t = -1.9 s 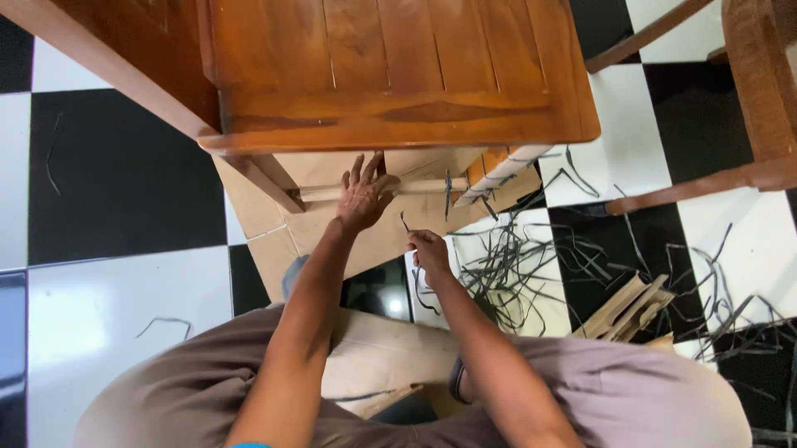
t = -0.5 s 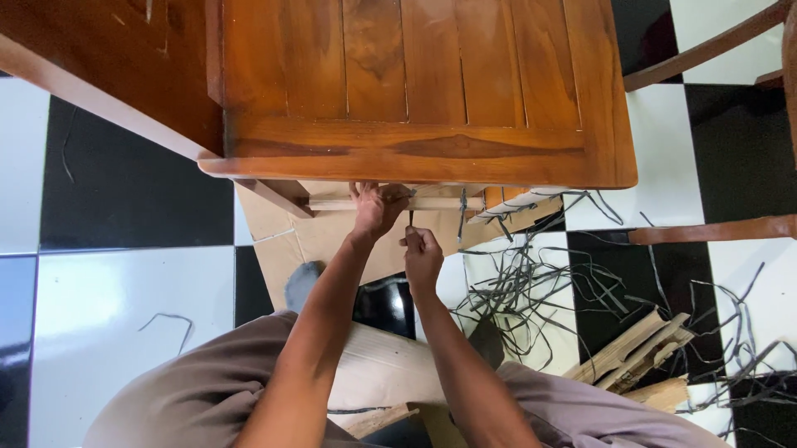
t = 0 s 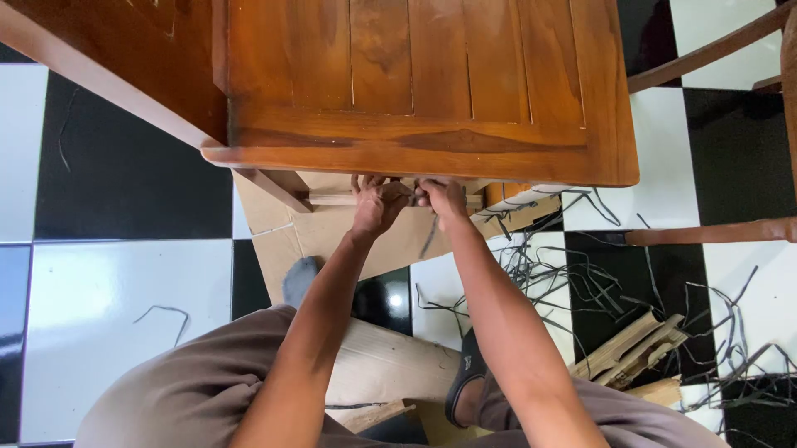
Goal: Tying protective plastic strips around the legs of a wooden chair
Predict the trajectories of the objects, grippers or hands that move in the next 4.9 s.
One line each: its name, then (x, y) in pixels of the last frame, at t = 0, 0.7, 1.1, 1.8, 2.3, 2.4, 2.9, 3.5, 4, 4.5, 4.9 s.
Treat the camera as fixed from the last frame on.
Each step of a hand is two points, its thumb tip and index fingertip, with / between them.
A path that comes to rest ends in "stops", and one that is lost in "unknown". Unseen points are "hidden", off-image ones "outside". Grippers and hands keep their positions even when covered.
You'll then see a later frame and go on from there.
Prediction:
dark gray plastic strip: (420, 199) (411, 189) (415, 191) (411, 198) (412, 211) (410, 212) (414, 205) (418, 202) (415, 197) (414, 201) (414, 204)
right hand: (422, 182)/(420, 186) (444, 169)/(428, 170) (422, 220)/(422, 219) (410, 211)/(409, 205) (409, 219)/(411, 215) (409, 220)/(406, 215) (413, 217)/(409, 210) (423, 202)/(431, 201) (416, 210)/(416, 202) stops

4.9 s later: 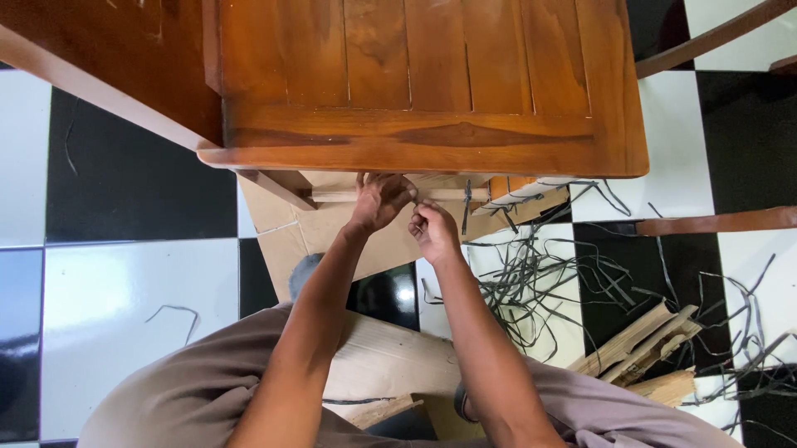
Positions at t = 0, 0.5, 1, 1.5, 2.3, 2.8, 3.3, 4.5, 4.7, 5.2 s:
left hand: (416, 197)/(410, 194) (406, 198)/(402, 199) (410, 200)/(402, 200) (416, 198)/(404, 204) (402, 168)/(397, 188) (394, 170)/(395, 190) (406, 183)/(403, 199) (416, 199)/(416, 194) stops

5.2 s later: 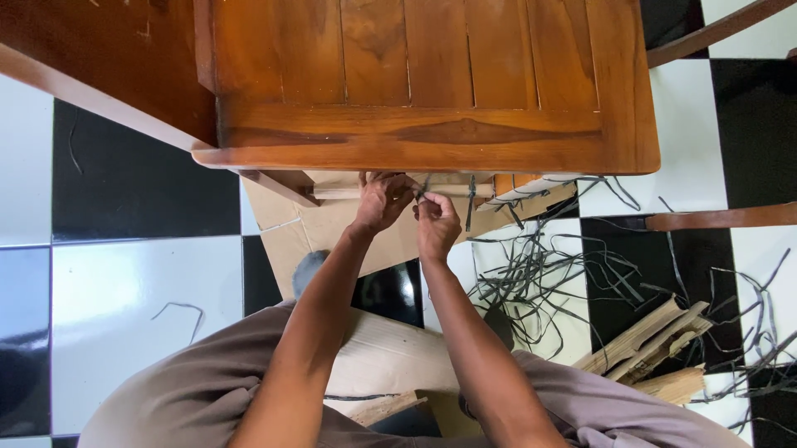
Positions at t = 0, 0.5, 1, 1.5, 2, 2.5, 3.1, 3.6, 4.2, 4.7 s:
left hand: (414, 195)/(413, 191) (415, 195)/(413, 189) (415, 187)/(410, 189) (414, 185)/(409, 188) (416, 180)/(408, 182) (416, 174)/(402, 174) (416, 180)/(401, 176) (416, 184)/(412, 182) (418, 185)/(409, 187) (419, 191)/(413, 169)
right hand: (422, 200)/(425, 194) (422, 202)/(419, 196) (417, 198)/(421, 197) (411, 199)/(414, 195) (413, 214)/(412, 209) (417, 216)/(414, 214) (421, 215)/(417, 215) (422, 216)/(418, 214) (422, 229)/(420, 227) (454, 273)/(451, 269)

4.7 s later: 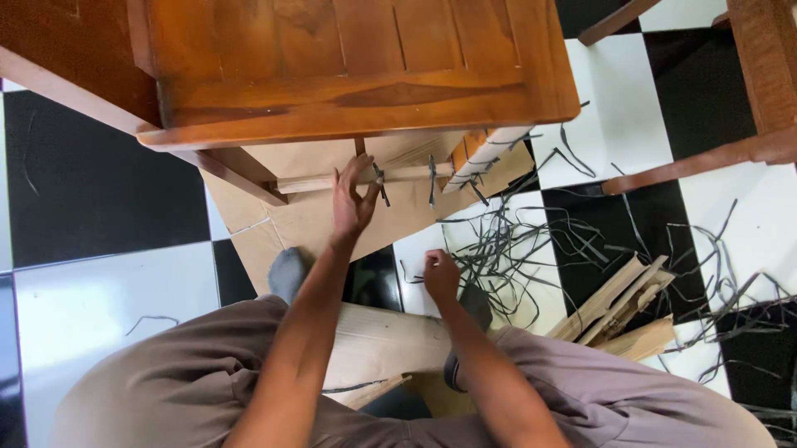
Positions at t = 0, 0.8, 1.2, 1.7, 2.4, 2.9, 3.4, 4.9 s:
dark gray plastic strip: hidden (433, 244) (404, 258) (400, 266) (373, 261) (333, 261) (316, 258) (351, 250)
left hand: (382, 179)/(374, 158) (397, 263)/(397, 254) (402, 265)/(399, 253) (399, 261)/(399, 260) (369, 248)/(372, 252) (333, 251)/(333, 251) (317, 257)/(319, 257) (328, 190)/(328, 172)
right hand: (429, 259)/(426, 256) (439, 260)/(433, 253) (412, 276)/(404, 272) (403, 284)/(397, 280) (381, 278)/(384, 271) (343, 280)/(344, 281) (322, 277)/(322, 278) (353, 260)/(355, 265)

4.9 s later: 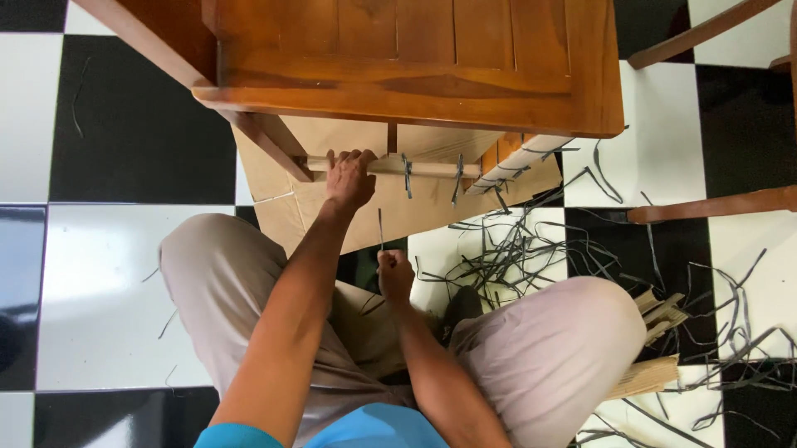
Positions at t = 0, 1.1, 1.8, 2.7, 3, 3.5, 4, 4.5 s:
dark gray plastic strip: (381, 243) (372, 224) (379, 205) (381, 167) (379, 165) (374, 171) (378, 173) (376, 179)
left hand: (368, 180)/(372, 163) (375, 169)/(367, 169) (377, 174)/(382, 167) (378, 166)/(377, 164) (377, 170)/(374, 169) (375, 174)/(371, 166) (376, 166)/(372, 164) (384, 171)/(367, 181)
right hand: (381, 253)/(382, 258) (379, 182)/(381, 183) (379, 191)/(376, 188) (385, 148)/(386, 153) (389, 139)/(386, 148) (421, 176)/(412, 171) (378, 195)/(384, 184) (368, 176)/(369, 186)

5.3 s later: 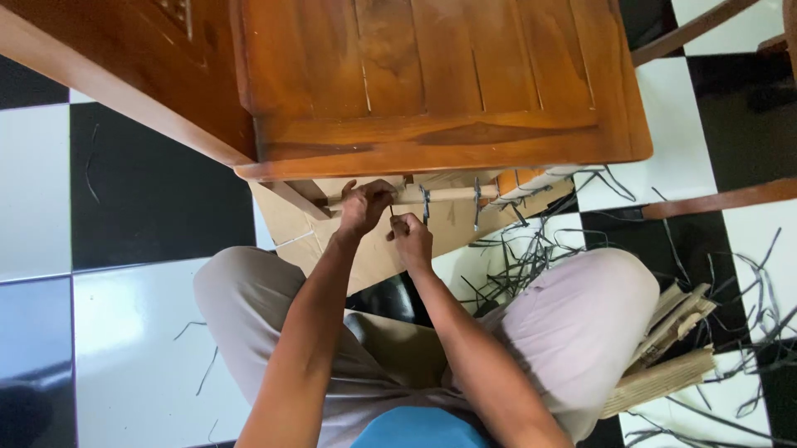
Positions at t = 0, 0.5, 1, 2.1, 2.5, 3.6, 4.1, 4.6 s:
dark gray plastic strip: (392, 209) (389, 215) (378, 225) (392, 200) stops
left hand: (394, 199)/(393, 194) (395, 201)/(397, 198) (392, 205)/(397, 200) (391, 201)/(395, 196) (389, 208)/(392, 198) (376, 176)/(379, 191) (390, 180)/(390, 190) (392, 184)/(392, 193)
right hand: (394, 221)/(388, 223) (388, 223)/(387, 216) (396, 216)/(391, 210) (398, 206)/(397, 205) (398, 203)/(396, 203) (398, 216)/(395, 210) (402, 204)/(402, 204) (392, 207)/(391, 200)

